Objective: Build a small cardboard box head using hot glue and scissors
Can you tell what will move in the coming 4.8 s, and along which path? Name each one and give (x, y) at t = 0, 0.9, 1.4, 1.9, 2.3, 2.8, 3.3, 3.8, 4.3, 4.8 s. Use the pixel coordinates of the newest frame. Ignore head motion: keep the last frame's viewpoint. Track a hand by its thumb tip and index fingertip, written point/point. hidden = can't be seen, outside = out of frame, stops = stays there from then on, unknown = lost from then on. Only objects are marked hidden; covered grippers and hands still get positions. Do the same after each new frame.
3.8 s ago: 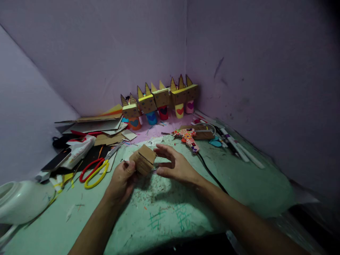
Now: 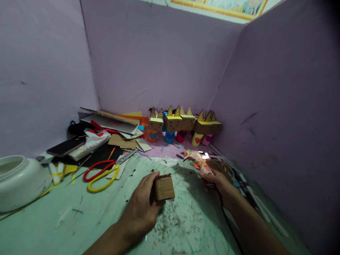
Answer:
colorful patterned hot glue gun: (199, 160) (189, 189) (184, 200) (184, 200) (185, 198) (188, 195) (189, 196) (191, 196) (193, 193) (192, 173)
left hand: (160, 202)/(161, 174) (154, 198)/(159, 172) (156, 199)/(163, 175) (155, 199)/(162, 175) (155, 198)/(161, 174) (153, 198)/(161, 173) (155, 199)/(163, 174) (154, 200)/(163, 175) (164, 199)/(162, 175) (165, 203)/(162, 177)
right hand: (197, 173)/(198, 174) (194, 202)/(186, 185) (191, 210)/(183, 194) (190, 207)/(182, 192) (191, 205)/(184, 190) (195, 203)/(186, 188) (194, 203)/(186, 188) (196, 203)/(188, 189) (196, 201)/(190, 186) (196, 181)/(193, 178)

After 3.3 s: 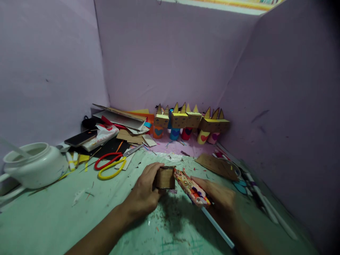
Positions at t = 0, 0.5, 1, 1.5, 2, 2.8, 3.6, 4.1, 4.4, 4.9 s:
small folded cardboard box: (165, 178) (166, 179) (165, 178) (167, 181) (171, 191) (165, 198) stops
colorful patterned hot glue gun: (191, 188) (193, 188) (195, 186) (196, 168) (200, 172) stops
left hand: (159, 189)/(166, 166) (157, 190)/(166, 167) (167, 189)/(165, 168) (168, 193)/(166, 170) (162, 202)/(168, 178) (161, 196)/(157, 185) (167, 197)/(157, 188) (167, 199)/(159, 187) (167, 198)/(160, 186) (167, 199)/(159, 184)
right hand: (196, 195)/(188, 180) (198, 195)/(190, 181) (198, 193)/(192, 179) (200, 176)/(197, 174) (179, 207)/(182, 175) (178, 224)/(166, 203) (175, 204)/(174, 204) (175, 203)/(175, 206) (175, 203)/(176, 206) (175, 204)/(175, 184)

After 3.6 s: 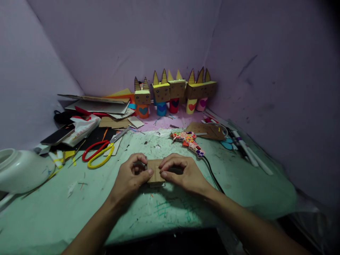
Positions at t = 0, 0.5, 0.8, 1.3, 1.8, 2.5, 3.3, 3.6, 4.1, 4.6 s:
right hand: (161, 174)/(161, 174) (161, 173)/(161, 176) (161, 173)/(162, 176) (163, 174)/(160, 157) (162, 176)/(157, 160) (162, 176)/(156, 162) (162, 175)/(157, 162) (161, 175)/(156, 162) (166, 185)/(156, 182) (164, 182)/(156, 180)

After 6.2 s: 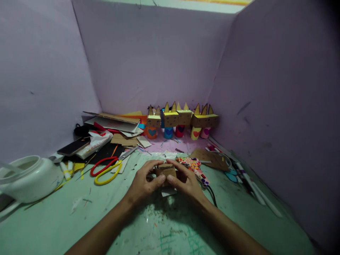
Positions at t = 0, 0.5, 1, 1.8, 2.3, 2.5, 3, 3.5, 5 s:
small folded cardboard box: (167, 177) (165, 184) (166, 188) (165, 183) (168, 184) (168, 183) (171, 188) (171, 192) (171, 189)
left hand: (165, 178)/(163, 165) (164, 188)/(168, 173) (165, 190)/(170, 175) (162, 175)/(162, 169) (167, 177)/(167, 173) (167, 176)/(168, 175) (169, 187)/(165, 173) (168, 191)/(167, 181) (164, 199)/(170, 176)
right hand: (167, 178)/(164, 163) (167, 188)/(164, 175) (168, 189)/(162, 178) (178, 201)/(167, 162) (166, 205)/(165, 164) (168, 200)/(167, 167) (168, 206)/(168, 177) (171, 206)/(166, 181) (169, 202)/(168, 177)

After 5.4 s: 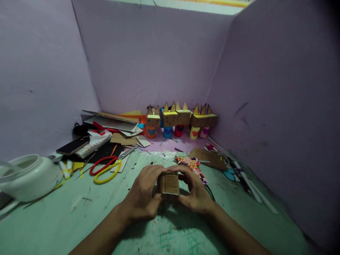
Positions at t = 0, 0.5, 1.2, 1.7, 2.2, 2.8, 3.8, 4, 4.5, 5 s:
small folded cardboard box: (169, 184) (168, 185) (167, 186) (167, 184) (169, 181) (170, 184) (163, 174) (163, 171) (166, 171) (166, 176)
left hand: (162, 193)/(169, 172) (160, 195)/(169, 173) (159, 193)/(169, 174) (155, 191)/(166, 173) (156, 187)/(164, 171) (153, 192)/(165, 174) (160, 170)/(159, 164) (162, 172)/(156, 160) (167, 179)/(158, 161) (170, 184)/(164, 166)
right hand: (170, 195)/(170, 172) (169, 199)/(168, 175) (168, 199)/(167, 175) (167, 198)/(168, 173) (171, 201)/(177, 162) (171, 199)/(169, 171) (168, 189)/(167, 162) (166, 188)/(165, 162) (167, 189)/(165, 166) (167, 194)/(169, 159)

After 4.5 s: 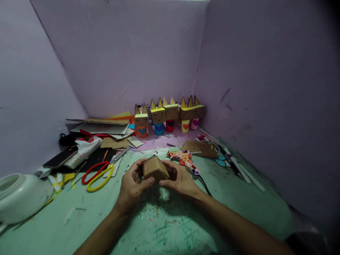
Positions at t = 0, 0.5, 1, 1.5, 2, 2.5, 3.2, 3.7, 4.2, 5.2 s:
small folded cardboard box: (156, 169) (155, 174) (168, 160) (161, 170) (157, 172) (158, 174) (159, 170) (160, 167) (160, 176) (158, 180)
left hand: (155, 177)/(147, 160) (160, 182)/(153, 164) (142, 165)/(141, 162) (158, 176)/(158, 174) (163, 184)/(159, 186) (164, 192)/(161, 191) (164, 183)/(161, 185) (161, 181)/(160, 176) (159, 187)/(156, 159) (156, 190)/(159, 170)
right hand: (157, 186)/(155, 164) (158, 191)/(157, 157) (174, 153)/(167, 154) (164, 170)/(159, 166) (160, 178)/(160, 164) (159, 179)/(160, 165) (161, 176)/(161, 163) (164, 173)/(164, 158) (163, 187)/(159, 160) (162, 193)/(158, 168)

